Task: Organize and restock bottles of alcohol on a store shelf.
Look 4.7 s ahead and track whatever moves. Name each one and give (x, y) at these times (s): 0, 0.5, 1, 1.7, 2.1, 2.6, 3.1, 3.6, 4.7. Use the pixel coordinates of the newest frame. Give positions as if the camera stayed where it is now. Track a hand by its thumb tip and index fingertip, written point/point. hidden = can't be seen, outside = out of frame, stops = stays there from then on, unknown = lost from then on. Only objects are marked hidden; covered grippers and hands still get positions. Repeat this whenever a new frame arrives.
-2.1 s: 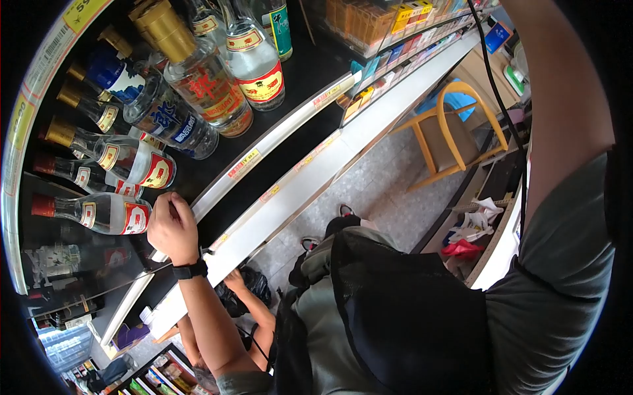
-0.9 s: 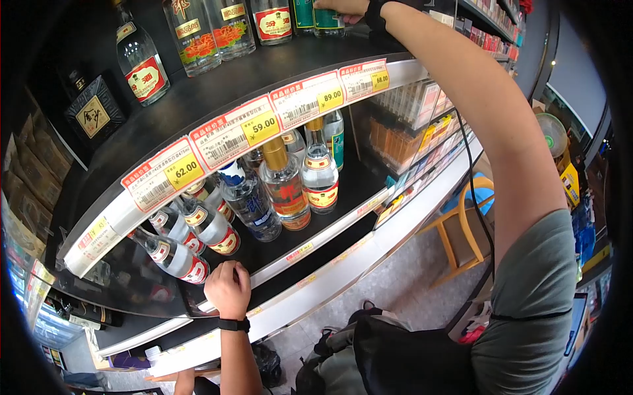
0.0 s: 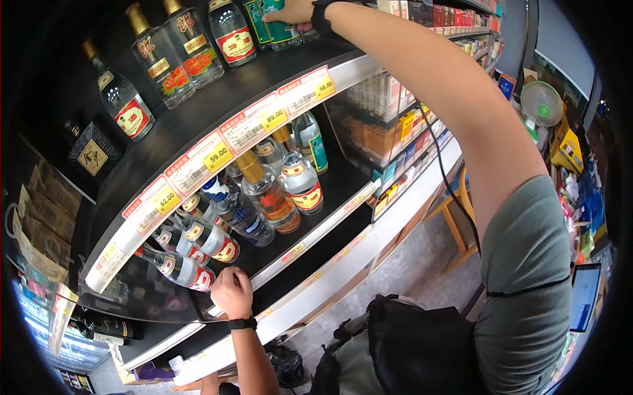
clear liquor bottle with green label and red cap: (280, 24) (279, 10) (294, 36) stops
left hand: (237, 267)/(237, 271) (235, 268)/(236, 272) (232, 265)/(233, 270) (230, 269)/(231, 270) (230, 270)/(232, 270) (228, 268)/(229, 271) (228, 270)/(230, 270) stops
right hand: (265, 17)/outside outside (412, 178)/(404, 151) (300, 200)/(303, 155) (307, 191)/(305, 154) (311, 192)/(310, 154) (317, 189)/(311, 156) (319, 185)/(318, 155) (326, 175)/(322, 160)

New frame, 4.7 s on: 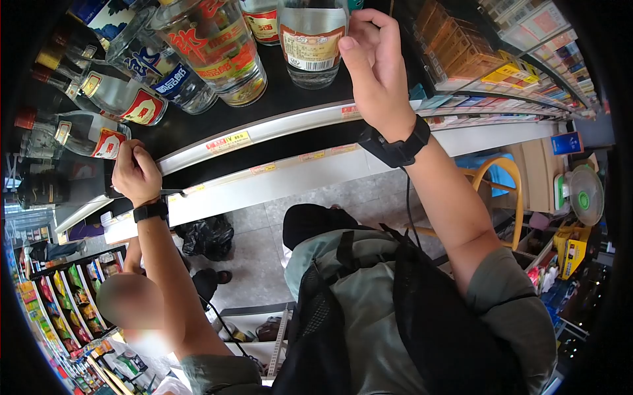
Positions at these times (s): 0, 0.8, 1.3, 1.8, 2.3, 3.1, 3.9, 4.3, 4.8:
clear liquor bottle with green label and red cap: (355, 5) (355, 5) (355, 5) (355, 5) (355, 5) outside (379, 16) (484, 154) hidden
clear liquor bottle with gold cap and red-cream label: (313, 35) (311, 16) (310, 21) (306, 19) (292, 22) (285, 26) stops
right hand: (343, 41)/(351, 15) (321, 62)/(349, 0) (319, 68)/(343, 2) (319, 69)/(343, 5) (305, 74)/(330, 7) outside (364, 46)/(386, 1) (423, 155)/(502, 73) unknown

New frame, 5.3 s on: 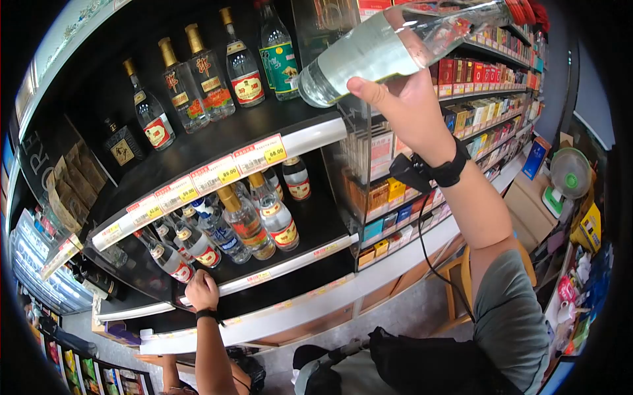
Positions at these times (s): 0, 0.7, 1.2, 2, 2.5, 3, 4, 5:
clear liquor bottle with green label and red cap: (396, 49) (287, 51) (275, 54) (294, 53) (290, 61) (287, 62) (290, 63) (288, 57)
right hand: (346, 85)/(366, 22) (270, 85)/(278, 32) (261, 75)/(281, 37) (274, 71)/(309, 39) (272, 71)/(297, 25) (271, 74)/(303, 31) (279, 70)/(300, 8) (273, 71)/(297, 9)

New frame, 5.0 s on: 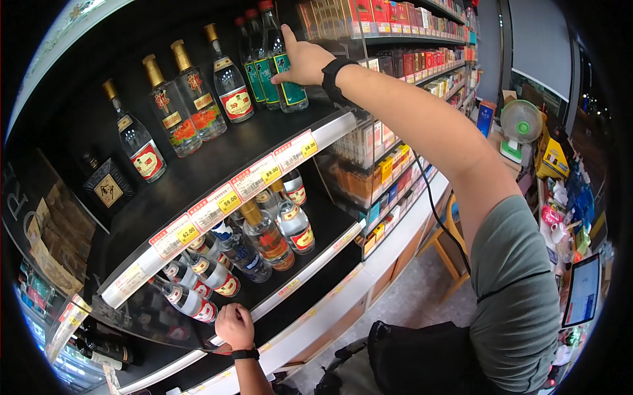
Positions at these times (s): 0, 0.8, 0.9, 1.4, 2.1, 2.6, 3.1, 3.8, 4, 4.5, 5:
clear liquor bottle with gold cap and red-cream label: (294, 188) (294, 188) (294, 188) (294, 188) (293, 190) (315, 190) (324, 188) (323, 189) (323, 190) (325, 194) (332, 197)
right hand: (272, 80)/(288, 23) (348, 219)/(350, 212) (342, 211)/(343, 206) (302, 176)/(307, 166) (283, 186)/(291, 163) (311, 197)/(316, 170) (321, 200)/(328, 170) (323, 204)/(327, 173) (324, 204)/(328, 173) (324, 206)/(329, 174) (332, 210)/(333, 177)

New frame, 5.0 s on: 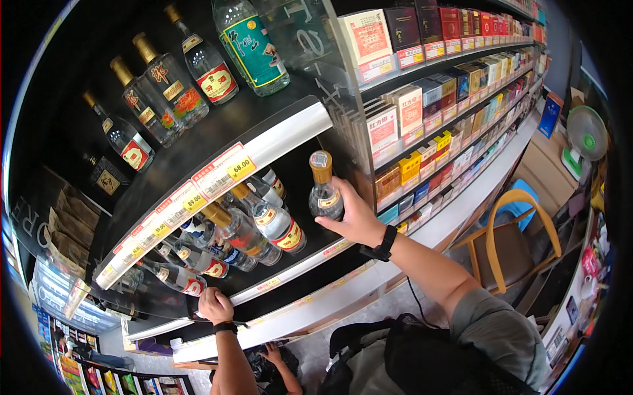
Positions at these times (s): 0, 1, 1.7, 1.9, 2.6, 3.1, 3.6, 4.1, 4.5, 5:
clear liquor bottle with gold cap and red-cream label: (325, 199) (419, 7) (228, 48) (232, 47) (235, 58) (244, 49) (250, 47) (268, 67) stops
right hand: (320, 218)/(328, 176) (408, 37)/outside (210, 65)/outside (211, 68)/outside (219, 57)/outside (228, 53)/(214, 6) (232, 50)/(220, 5) (219, 51)/(213, 2) (293, 299)/(274, 261) (291, 231)/(288, 199)

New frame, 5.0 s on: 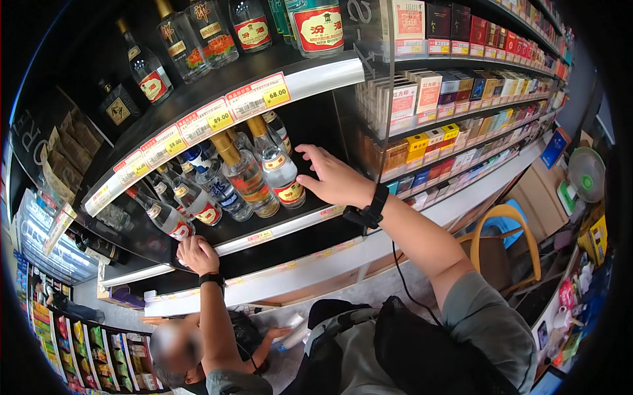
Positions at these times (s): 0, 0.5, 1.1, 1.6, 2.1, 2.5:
right hand: (298, 180)/(300, 150) (281, 193)/(287, 154) (282, 195)/(290, 153) (284, 199)/(294, 158) stops

